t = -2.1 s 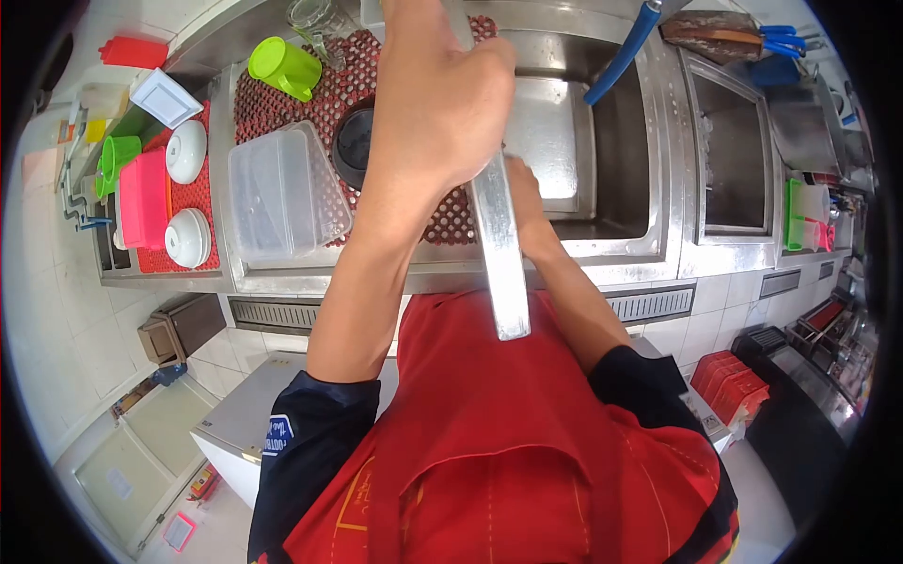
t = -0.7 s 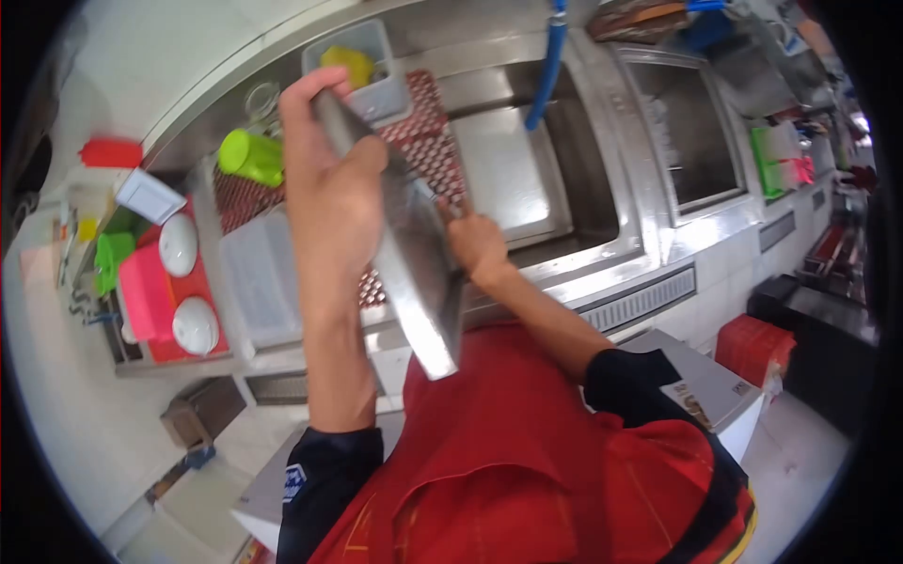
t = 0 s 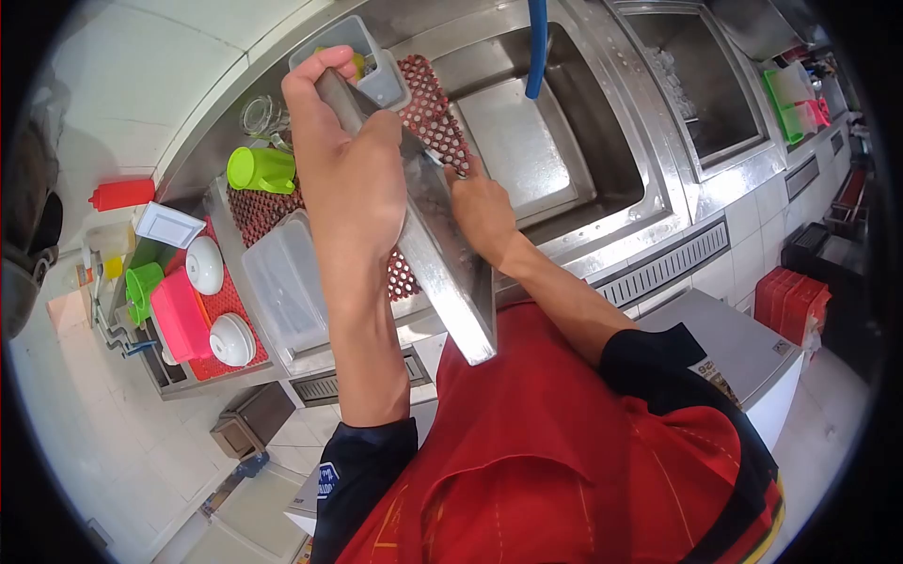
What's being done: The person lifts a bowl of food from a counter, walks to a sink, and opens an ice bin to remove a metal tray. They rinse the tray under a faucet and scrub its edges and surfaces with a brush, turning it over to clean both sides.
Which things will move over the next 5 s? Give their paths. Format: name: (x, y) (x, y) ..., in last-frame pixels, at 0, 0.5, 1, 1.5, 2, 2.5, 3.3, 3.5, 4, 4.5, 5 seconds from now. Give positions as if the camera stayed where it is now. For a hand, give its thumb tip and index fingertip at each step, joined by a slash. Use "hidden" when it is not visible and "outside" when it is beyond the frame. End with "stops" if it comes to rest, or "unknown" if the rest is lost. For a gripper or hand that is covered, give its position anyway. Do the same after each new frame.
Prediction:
stainless steel tray: (435, 233) (430, 222) (432, 227) (433, 221) (435, 227) (391, 220) (355, 228) (372, 233) (412, 235) (419, 228) (416, 227)
blue and white toothbrush: (440, 164) (444, 165) (445, 164) (441, 162) (451, 169) (431, 74) (451, 139) (455, 154) (463, 182) (451, 172) (444, 164)
left hand: (384, 122)/(357, 54) (375, 126)/(346, 56) (381, 123)/(355, 56) (384, 117)/(357, 53) (384, 121)/(357, 54) (352, 147)/(317, 79) (324, 179)/(291, 100) (329, 169)/(296, 93) (364, 130)/(330, 71) (367, 130)/(339, 58) (365, 126)/(338, 60)
right hand: (454, 183)/(459, 182) (458, 180)/(456, 179) (461, 182)/(464, 178) (458, 176)/(461, 171) (462, 179)/(464, 180) (454, 86)/(431, 68) (336, 48)/(338, 45) (485, 160)/(472, 151) (483, 189)/(480, 185) (473, 194)/(467, 183) (463, 184)/(467, 183)

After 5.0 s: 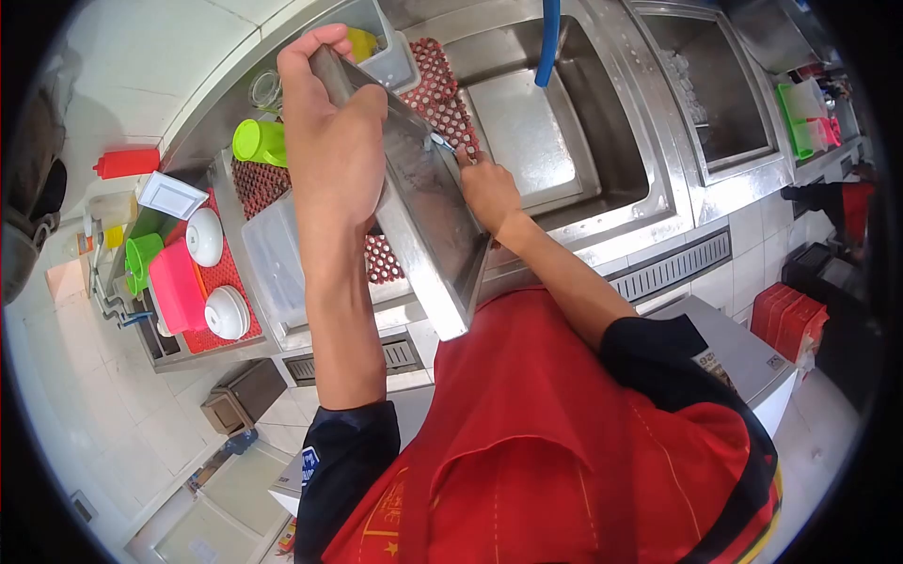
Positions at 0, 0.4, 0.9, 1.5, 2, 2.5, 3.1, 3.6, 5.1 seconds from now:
stainless steel tray: (413, 197) (414, 196) (432, 196) (436, 191) (445, 186) (444, 187) (442, 184) (429, 193) (295, 203)
blue and white toothbrush: (449, 147) (458, 163) (454, 144) (457, 144) (452, 140) (454, 141) (458, 144) (454, 147) hidden
left hand: (369, 95)/(348, 30) (372, 93)/(352, 30) (397, 84)/(376, 20) (394, 85)/(373, 18) (408, 77)/(389, 11) (404, 80)/(384, 12) (401, 81)/(385, 13) (378, 91)/(362, 23) (282, 180)/(263, 126)
right hand: (466, 167)/(471, 167) (473, 175)/(475, 174) (464, 156)/(472, 160) (467, 157)/(470, 161) (467, 157)/(465, 163) (462, 153)/(471, 167) (475, 158)/(464, 146) (471, 167)/(467, 161) (358, 47)/(357, 44)

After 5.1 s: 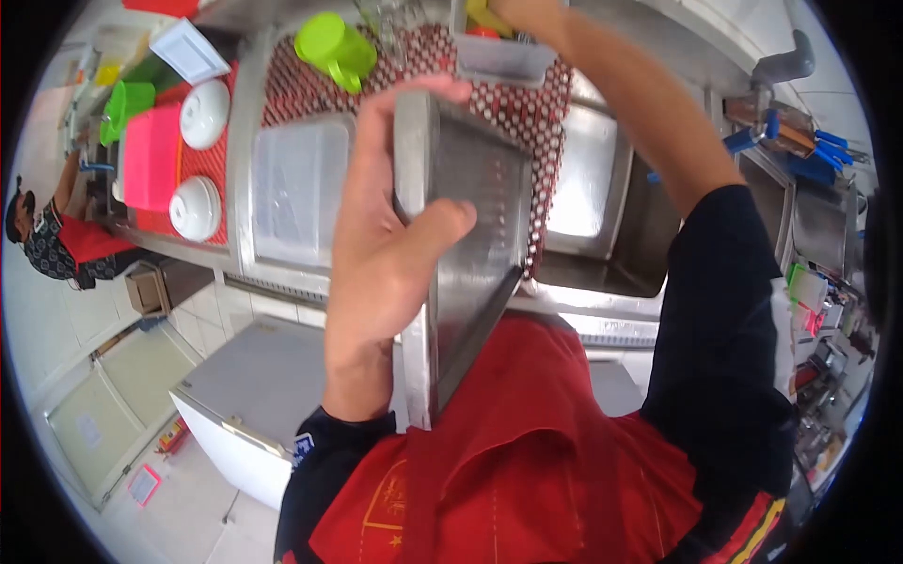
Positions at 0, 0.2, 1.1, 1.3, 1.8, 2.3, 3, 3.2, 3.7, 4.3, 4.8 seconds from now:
stainless steel tray: (466, 254) (451, 245) (482, 182) (497, 184) (497, 369) (559, 340) (634, 297) (633, 323) (634, 338) (630, 345) (627, 334)
left hand: (463, 211)/(446, 90) (452, 205)/(430, 80) (514, 234)/(509, 107) (522, 241)/(523, 121) (636, 248)/(676, 172) (647, 305)/(687, 252) (573, 368)/(515, 313) (575, 389)/(529, 329) (572, 391)/(535, 344) (566, 395)/(538, 354) (549, 396)/(532, 357)
right hand: (502, 13)/(500, 8) (559, 10)/(565, 13) (563, 249)/(565, 248) (560, 238)/(555, 242) (574, 241)/(556, 237) (565, 273)/(558, 260) (532, 268)/(524, 260) (532, 281)/(526, 271) (519, 283)/(513, 276) (529, 272)/(526, 262) (671, 293)/(670, 277)

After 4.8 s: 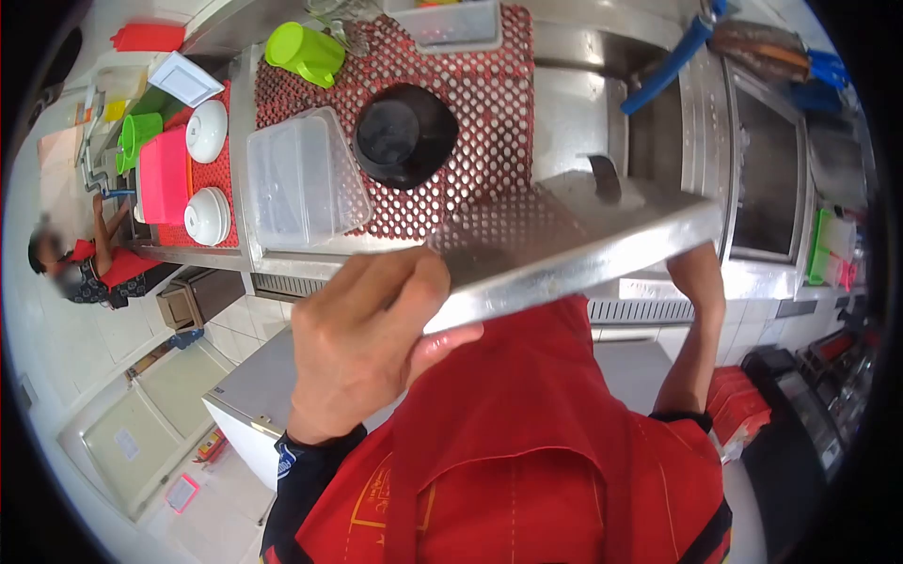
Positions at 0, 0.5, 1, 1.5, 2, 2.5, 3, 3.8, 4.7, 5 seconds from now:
stainless steel tray: (564, 243) (495, 196) (452, 182) (447, 176) (486, 180) (506, 182) (520, 182) (525, 176) (510, 162) (534, 190)
blue and white toothbrush: hidden hidden outside (517, 216) (483, 226) hidden hidden hidden (524, 190) (516, 219)
left hand: (476, 327)/(435, 271) (438, 320)/(393, 282) (386, 291)/(357, 243) (380, 264)/(383, 183) (427, 275)/(437, 186) (435, 278)/(442, 188) (433, 279)/(444, 190) (444, 284)/(446, 191) (447, 287)/(460, 195) (458, 306)/(478, 216)
right hand: (670, 232)/(666, 214) outside outside (559, 230)/(538, 207) (503, 240)/(494, 227) (504, 212)/(499, 210) (494, 214)/(486, 217) (498, 205)/(495, 208) (551, 221)/(541, 194) (535, 233)/(530, 207)

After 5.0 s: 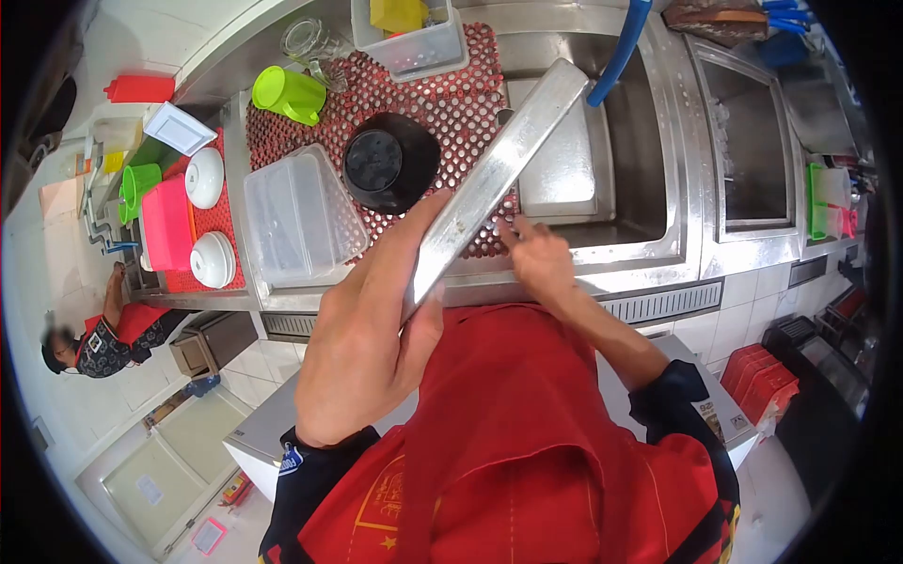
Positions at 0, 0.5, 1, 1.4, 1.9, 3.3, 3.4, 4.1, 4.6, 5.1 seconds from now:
stainless steel tray: (491, 176) (511, 202) (373, 174) (336, 163) (323, 175) (372, 226) (374, 227) (378, 226) stops
blue and white toothbrush: (505, 226) (527, 177) (520, 34) (479, 7) outside (413, 120) (421, 122) (442, 169) (410, 151) (406, 150)
left hand: (439, 296)/(442, 206) (430, 291)/(429, 213) (358, 292)/(323, 222) (330, 275)/(287, 189) (308, 211)/(287, 117) (296, 93)/(305, 42) (296, 91)/(306, 40) (299, 100)/(310, 49) stops
right hand: (525, 236)/(517, 212) (534, 217)/(537, 209) (588, 109)/(550, 55) (413, 7)/(416, 4) outside (439, 157)/(438, 135) (443, 156)/(442, 137) (438, 192)/(437, 178) (426, 184)/(425, 172) (428, 191)/(425, 184)

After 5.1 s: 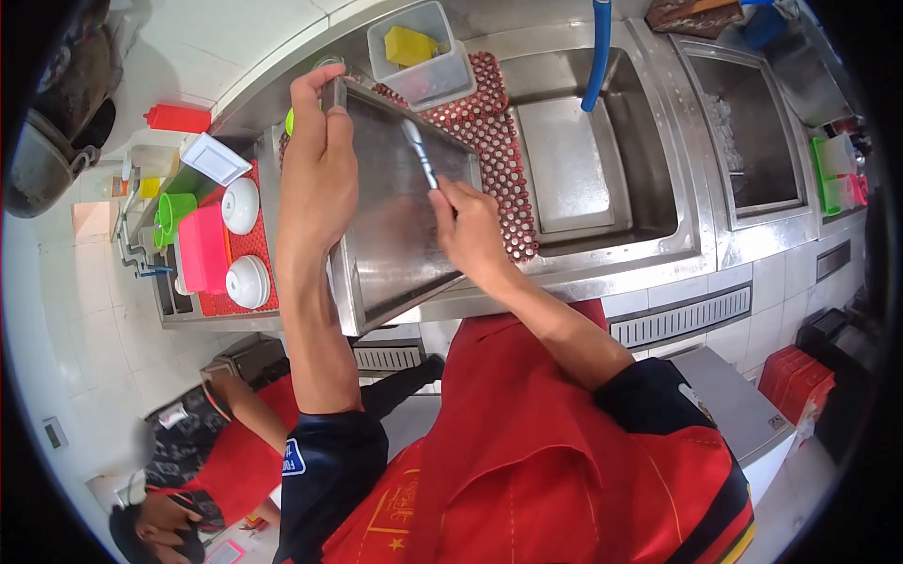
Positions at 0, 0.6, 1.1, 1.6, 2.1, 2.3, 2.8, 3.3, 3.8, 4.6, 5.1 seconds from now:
stainless steel tray: (399, 209) (405, 203) (393, 231) (441, 275) (445, 274) (454, 273) (447, 278) (439, 275) (433, 273) (450, 253) (471, 249)
blue and white toothbrush: (425, 162) (482, 167) (476, 165) hidden hidden hidden hidden hidden hidden hidden hidden
left hand: (332, 112)/(338, 73) (360, 103)/(362, 63) (360, 102)/(361, 63) (422, 93)/(395, 49) (420, 93)/(394, 51) (421, 88)/(396, 50) (424, 83)/(404, 59) (408, 87)/(385, 51) (406, 89)/(381, 51) (424, 85)/(403, 44) (452, 81)/(429, 39)
right hand: (445, 197)/(444, 192) (495, 207)/(501, 209) (483, 207)/(485, 211) (486, 189)/(484, 178) (483, 190)/(480, 179) (486, 191)/(483, 183) (481, 174)/(483, 164) (480, 176)/(481, 163) (487, 177)/(485, 170) (480, 134)/(481, 133) (492, 134)/(496, 135)

